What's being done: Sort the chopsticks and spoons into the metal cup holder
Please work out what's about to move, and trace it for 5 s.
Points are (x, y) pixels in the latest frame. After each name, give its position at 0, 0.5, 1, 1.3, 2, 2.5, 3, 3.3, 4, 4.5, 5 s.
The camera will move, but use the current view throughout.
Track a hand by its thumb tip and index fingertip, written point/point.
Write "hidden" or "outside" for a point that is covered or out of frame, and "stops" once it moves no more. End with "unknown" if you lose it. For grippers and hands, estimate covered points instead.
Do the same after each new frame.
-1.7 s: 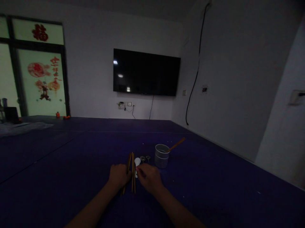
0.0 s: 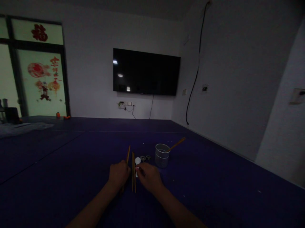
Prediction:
pair of brown wooden chopsticks: (127, 165) (142, 160) (146, 160) (142, 160) (146, 157) (146, 157) (148, 156) (152, 155) (178, 146) (171, 144) (172, 144)
left hand: (128, 167)/(125, 168) (139, 168)/(137, 167) (143, 170)/(143, 173) (137, 164)/(138, 169) (135, 165)/(135, 167) (140, 169)/(141, 171) (142, 172)/(142, 174) (141, 171)/(141, 174) (134, 164)/(134, 168) stops
right hand: (137, 169)/(135, 169) (140, 161)/(138, 168) (145, 157)/(142, 164) (145, 157)/(144, 150) (151, 154)/(147, 160) (145, 157)/(143, 166) (145, 156)/(143, 162) (151, 154)/(148, 159) (173, 145)/(172, 148) (168, 147)/(167, 151) (167, 146)/(170, 149)

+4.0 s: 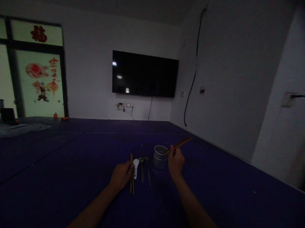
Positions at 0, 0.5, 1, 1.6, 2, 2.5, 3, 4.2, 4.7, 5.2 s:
pair of brown wooden chopsticks: (176, 147) (170, 146) stops
pair of light wooden chopsticks: (132, 174) (132, 174) (132, 174) (132, 174) (132, 174) (126, 174) (126, 173) hidden (133, 171) (138, 170)
left hand: (133, 166)/(132, 170) (133, 167)/(133, 171) (132, 167)/(132, 171) (133, 171)/(129, 177) (134, 170)/(129, 176) (130, 172)/(125, 176) (128, 171)/(125, 176) unknown
right hand: (172, 146)/(170, 149) (166, 148)/(166, 153) (166, 148)/(169, 151) (142, 166)/(142, 170) (138, 168)/(139, 175) (137, 168)/(139, 175) (137, 169)/(139, 176) (136, 169)/(137, 176) (138, 169)/(135, 159) (141, 168)/(135, 161)

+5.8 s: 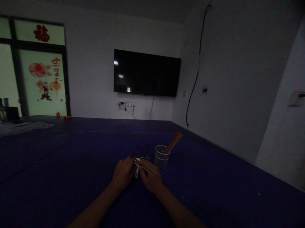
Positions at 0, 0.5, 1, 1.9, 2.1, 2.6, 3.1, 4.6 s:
pair of light wooden chopsticks: (144, 167) (147, 165) (153, 162) (153, 159) (148, 153) (153, 157) (171, 162) (174, 149)
left hand: (135, 166)/(136, 160) (133, 166)/(136, 164) (136, 167)/(137, 166) (137, 170)/(136, 171) (135, 166)/(133, 168) (140, 172)/(137, 174) (141, 173)/(137, 174) (140, 174)/(135, 179)
right hand: (141, 169)/(137, 165) (142, 166)/(138, 166) (145, 160)/(140, 165) (148, 157)/(143, 160) (150, 157)/(145, 163) (149, 160)/(147, 151) (168, 153)/(167, 144) (170, 146)/(172, 149)

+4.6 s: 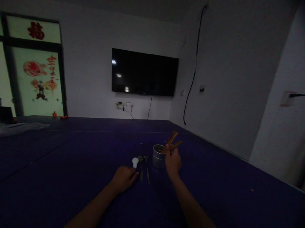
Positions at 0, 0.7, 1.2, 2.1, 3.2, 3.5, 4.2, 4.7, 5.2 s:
right hand: (167, 146)/(169, 149) (153, 157)/(153, 156) (138, 168)/(139, 170) (138, 171)/(139, 172) (139, 171)/(140, 172) (139, 171)/(141, 173) (139, 170)/(141, 171) stops

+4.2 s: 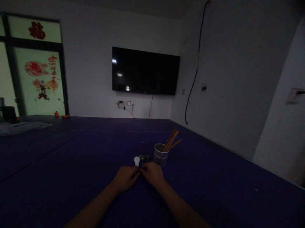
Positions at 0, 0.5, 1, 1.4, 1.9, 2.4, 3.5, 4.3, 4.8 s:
small metal spoon: (142, 161) (142, 161) (142, 161) (143, 162) (143, 162) (143, 163) (132, 159) (138, 163) (150, 151)
left hand: (139, 174)/(137, 176) (139, 174)/(137, 175) (139, 175)/(137, 176) (139, 175)/(137, 176) (139, 175)/(137, 176) (139, 175)/(137, 175) (130, 163)/(131, 159) (132, 163)/(133, 160) (132, 162)/(132, 154)
right hand: (140, 169)/(142, 170) (141, 169)/(142, 170) (140, 170)/(143, 169) (141, 169)/(142, 170) (141, 170)/(143, 171) (143, 171)/(145, 172) (138, 168)/(140, 171) (138, 165)/(137, 165) (150, 157)/(147, 153)

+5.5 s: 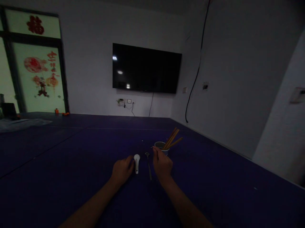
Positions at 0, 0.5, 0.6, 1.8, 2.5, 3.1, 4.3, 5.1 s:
small metal spoon: (156, 150) (157, 149) (156, 149) (163, 146) (165, 146) (166, 145) hidden hidden
left hand: (133, 162)/(133, 160) (134, 163)/(133, 165) (134, 163)/(133, 165) (134, 163)/(133, 166) (135, 164)/(133, 168) (135, 165)/(133, 168) (135, 166)/(133, 171) (135, 167)/(134, 171)
right hand: (155, 150)/(154, 147) (154, 150)/(154, 149) (154, 150)/(154, 149) (162, 147)/(161, 146) (164, 146)/(164, 148) (164, 145)/(164, 150) (143, 157)/(144, 160) (143, 164)/(145, 166)

